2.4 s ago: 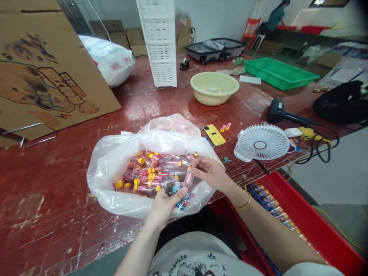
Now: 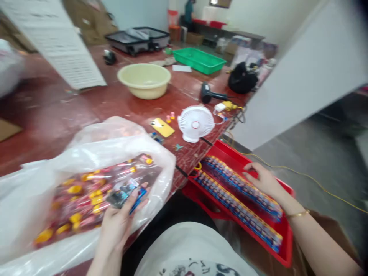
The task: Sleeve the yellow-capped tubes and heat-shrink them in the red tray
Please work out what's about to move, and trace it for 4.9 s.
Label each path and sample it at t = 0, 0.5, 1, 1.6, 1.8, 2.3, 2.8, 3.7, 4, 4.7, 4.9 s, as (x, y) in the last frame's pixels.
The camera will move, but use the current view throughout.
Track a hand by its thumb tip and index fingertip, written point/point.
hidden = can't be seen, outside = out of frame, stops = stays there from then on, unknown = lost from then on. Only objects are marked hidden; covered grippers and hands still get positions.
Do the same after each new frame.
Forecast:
stack of blue printed shrink sleeves: (125, 195) (89, 224) (95, 217) (107, 214) (104, 216) (101, 206) (107, 209) (115, 204) (122, 203) (96, 223) (94, 224)
yellow-capped tube: hidden hidden hidden (102, 187) (109, 192) (124, 207) (128, 200) (218, 163) (215, 161) hidden hidden
left hand: (139, 191)/(136, 184) (100, 213)/(105, 206) (103, 206)/(114, 199) (124, 209)/(118, 209) (123, 208)/(123, 209) (113, 193)/(126, 190) (125, 199)/(129, 195) (128, 195)/(130, 189) (128, 192)/(133, 189) (107, 211)/(115, 206) (106, 213)/(114, 208)
right hand: (243, 173)/(242, 170) (125, 200)/(121, 198) (126, 201)/(122, 199) (106, 186)/(108, 182) (106, 187)/(113, 183) (127, 236)/(119, 197) (128, 220)/(123, 190) (208, 169)/(219, 158) (211, 167)/(217, 158) (132, 184)/(126, 186) (124, 180)/(117, 181)

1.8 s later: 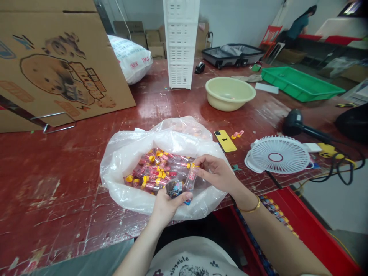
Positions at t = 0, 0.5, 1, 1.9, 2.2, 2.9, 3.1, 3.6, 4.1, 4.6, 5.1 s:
stack of blue printed shrink sleeves: (177, 189) (177, 181) (182, 186) (183, 185) (188, 188) (171, 190) (170, 191) (178, 189) (183, 186) (187, 186) (186, 189)
yellow-capped tube: (191, 176) (191, 193) (197, 190) (293, 214) (278, 207) hidden hidden hidden hidden hidden hidden
yellow-capped tube: hidden hidden hidden hidden hidden hidden hidden (201, 173) (195, 190) (200, 191) (213, 191)
left hand: (193, 193)/(188, 193) (192, 177)/(193, 179) (199, 188)/(197, 186) (198, 185)/(191, 179) (198, 183)/(194, 181) (183, 188)/(181, 187) (182, 189)/(181, 188) (195, 197)/(187, 197) (197, 184)/(198, 186) (205, 188)/(203, 187) (196, 179)/(199, 181)
right hand: (193, 171)/(195, 170) (186, 217)/(190, 182) (189, 205)/(195, 179) (273, 211)/(297, 210) (268, 209)/(283, 205) (195, 176)/(191, 175) (185, 169)/(182, 166) (204, 174)/(207, 169) (193, 212)/(195, 179) (192, 206)/(201, 182) (203, 203)/(217, 183)

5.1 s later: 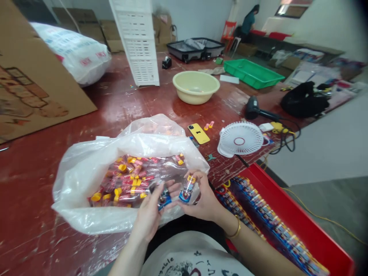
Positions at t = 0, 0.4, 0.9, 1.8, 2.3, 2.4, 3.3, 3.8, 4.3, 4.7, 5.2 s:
stack of blue printed shrink sleeves: (159, 194) (176, 193) (163, 191) (152, 194) (155, 193) (155, 194) (155, 195) (153, 196) (156, 192) stops
yellow-capped tube: (187, 189) (189, 194) (255, 190) hidden hidden hidden hidden hidden hidden hidden hidden
yellow-capped tube: hidden hidden hidden hidden (179, 170) (179, 171) (169, 171) (165, 181) (169, 189) (172, 190) (256, 181)
left hand: (168, 182)/(174, 181) (194, 196)/(193, 194) (175, 187)/(173, 182) (163, 189)/(165, 189) (164, 190)/(165, 187) (164, 188)/(168, 188) (170, 193)/(169, 193) (168, 191)/(169, 191) (169, 183)/(175, 186) (172, 186)/(175, 188) (166, 187)/(164, 181)
right hand: (180, 203)/(189, 180) (184, 211)/(191, 187) (243, 192)/(259, 185) (178, 166)/(172, 161) (182, 168)/(185, 159) (183, 169)/(186, 161) (173, 173)/(174, 170) (167, 174)/(172, 172) (167, 205)/(171, 178) (167, 204)/(173, 180) (242, 182)/(261, 176)

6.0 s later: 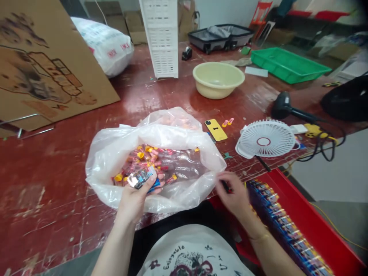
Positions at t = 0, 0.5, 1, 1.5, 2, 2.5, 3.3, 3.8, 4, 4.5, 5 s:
stack of blue printed shrink sleeves: (143, 180) (151, 184) (162, 188) (165, 177) (161, 186) (164, 185) (150, 193) (159, 190) (162, 189) (162, 187) (160, 181)
yellow-capped tube: hidden (179, 173) (176, 173) (177, 185) (241, 179) (271, 201) hidden hidden hidden hidden hidden
yellow-capped tube: hidden hidden hidden hidden hidden hidden (166, 170) (170, 174) (171, 169) (175, 173) (171, 188)
left hand: (158, 175)/(157, 174) (166, 184)/(165, 186) (179, 190)/(177, 191) (178, 174)/(183, 175) (174, 182)/(174, 178) (175, 180)/(175, 177) (163, 191)/(163, 190) (174, 189)/(171, 189) (176, 190)/(173, 189) (173, 180)/(176, 179) (173, 173)/(178, 176)
right hand: (220, 183)/(219, 180) (182, 175)/(178, 169) (177, 166)/(181, 163) (173, 200)/(179, 174) (232, 186)/(248, 173) (265, 207)/(280, 201) (171, 171)/(170, 162) (172, 177)/(166, 163) (176, 175)/(171, 164) (177, 172)/(181, 165) (167, 200)/(172, 178)

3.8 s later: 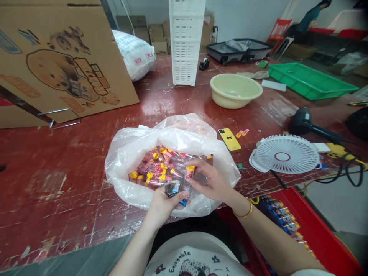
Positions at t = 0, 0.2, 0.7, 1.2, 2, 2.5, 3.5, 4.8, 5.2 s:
stack of blue printed shrink sleeves: (175, 191) (177, 191) (178, 189) (176, 183) (179, 183) (174, 188) (160, 184) (169, 187) (174, 182)
yellow-capped tube: (189, 176) (190, 172) (192, 176) (186, 191) (189, 192) (234, 190) hidden hidden hidden
yellow-capped tube: hidden hidden hidden hidden hidden hidden hidden (185, 174) (187, 188)
left hand: (190, 192)/(186, 192) (191, 193)/(188, 192) (190, 183)/(191, 183) (190, 176)/(193, 180) (193, 178)/(194, 183) (186, 184)/(186, 179) (174, 181)/(169, 178) (188, 192)/(182, 192) (191, 179)/(192, 182)
right hand: (190, 179)/(186, 166) (194, 179)/(191, 167) (195, 175)/(197, 170) (181, 202)/(188, 181) (184, 205)/(191, 184) (225, 196)/(243, 182) (286, 215)/(306, 211) (185, 177)/(187, 166) (180, 212)/(187, 178)

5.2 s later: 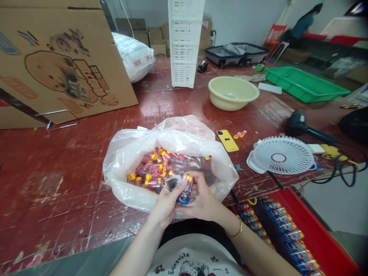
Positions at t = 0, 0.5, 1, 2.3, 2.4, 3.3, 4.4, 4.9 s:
stack of blue printed shrink sleeves: (173, 183) (178, 183) (179, 191) (162, 188) (165, 188) (172, 187) (174, 179) (171, 185)
yellow-capped tube: (186, 189) (190, 192) (234, 187) hidden hidden hidden hidden hidden
yellow-capped tube: hidden hidden hidden (178, 169) (179, 168) (185, 175) (185, 193) (236, 193)
left hand: (190, 180)/(191, 183) (195, 181)/(195, 184) (193, 187)/(190, 183) (177, 189)/(174, 189) (179, 189)/(176, 190) (186, 185)/(186, 184) (188, 172)/(189, 175) (181, 180)/(182, 174)
right hand: (179, 213)/(186, 179) (182, 208)/(191, 182) (225, 194)/(242, 179) (177, 179)/(174, 170) (182, 173)/(183, 161) (184, 176)/(188, 168) (181, 210)/(185, 184) (227, 199)/(243, 183)

